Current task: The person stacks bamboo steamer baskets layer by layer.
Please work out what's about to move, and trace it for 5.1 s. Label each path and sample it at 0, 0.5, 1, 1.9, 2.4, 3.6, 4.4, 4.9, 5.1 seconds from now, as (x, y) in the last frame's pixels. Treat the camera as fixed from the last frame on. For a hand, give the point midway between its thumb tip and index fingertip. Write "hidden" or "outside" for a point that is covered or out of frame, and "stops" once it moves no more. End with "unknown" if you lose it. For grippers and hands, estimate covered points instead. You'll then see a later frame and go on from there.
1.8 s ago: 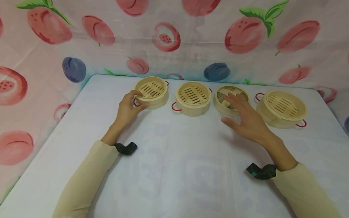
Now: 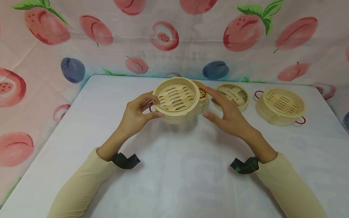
bamboo steamer basket with red handles: (177, 100) (189, 111) (198, 125) (199, 128) stops
bamboo steamer basket with red handles: (202, 97) (202, 97) (202, 97) (202, 97) (202, 97) (193, 95) (182, 91) (185, 85) (187, 89)
left hand: (161, 109) (172, 119) (182, 130) (184, 133) (186, 133) (180, 97) (172, 97) stops
right hand: (204, 101) (208, 110) (218, 122) (217, 129) (218, 129) unknown

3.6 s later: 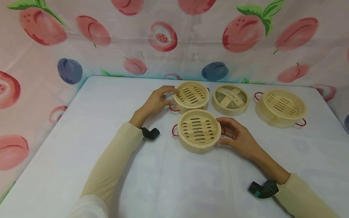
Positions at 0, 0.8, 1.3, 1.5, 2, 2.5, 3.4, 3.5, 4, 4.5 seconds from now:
bamboo steamer basket with red handles: (191, 97) (180, 93) (183, 87) (185, 90) (189, 102) (192, 108) (198, 119) (198, 120) stops
left hand: (179, 98) (170, 99) (170, 95) (172, 97) (174, 109) (177, 116) (180, 125) (181, 126) (183, 128) (185, 129)

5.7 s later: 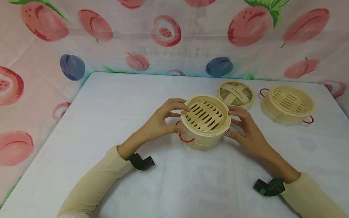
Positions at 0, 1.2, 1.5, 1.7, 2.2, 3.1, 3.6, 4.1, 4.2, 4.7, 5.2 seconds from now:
right hand: (228, 122) (225, 122) (225, 124) (225, 125) (224, 127) (253, 106) (301, 93) (313, 101) (311, 104) (308, 110) (307, 111)

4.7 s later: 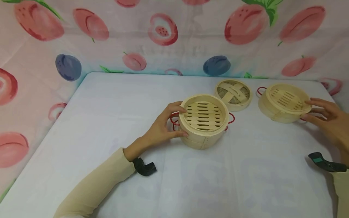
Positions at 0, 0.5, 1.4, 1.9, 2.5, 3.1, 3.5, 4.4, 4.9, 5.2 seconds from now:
bamboo steamer basket with red handles: (285, 102) (283, 104) (285, 99) (284, 89) (268, 83) (239, 87) (228, 95) (212, 105) (208, 106) (208, 106)
left hand: (187, 123) (186, 123) (186, 123) (186, 123) (185, 124) (186, 124) (186, 122) (184, 116) (183, 115) unknown
right hand: (305, 108) (304, 109) (304, 106) (303, 97) (289, 90) (260, 98) (248, 105) (234, 114) (229, 116) (228, 117)

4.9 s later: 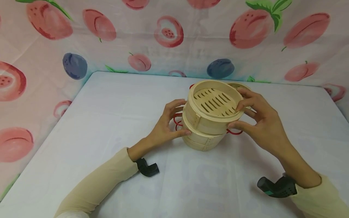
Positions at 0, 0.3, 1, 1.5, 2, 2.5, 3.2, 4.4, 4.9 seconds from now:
right hand: (233, 118) (232, 119) (231, 118) (228, 123) (229, 119) (235, 113) (237, 110) (236, 108) (235, 108)

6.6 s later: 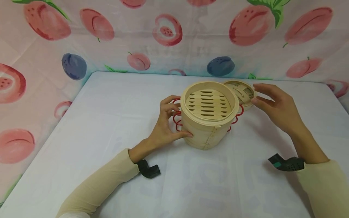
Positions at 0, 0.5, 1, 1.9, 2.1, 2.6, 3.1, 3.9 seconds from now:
woven bamboo steamer lid: (240, 93) (240, 93) (240, 93) (243, 96) (244, 96) (245, 89) (250, 71) (228, 77)
right hand: (253, 94) (249, 103) (246, 108) (247, 109) (248, 108) (255, 99) (266, 81) (255, 86)

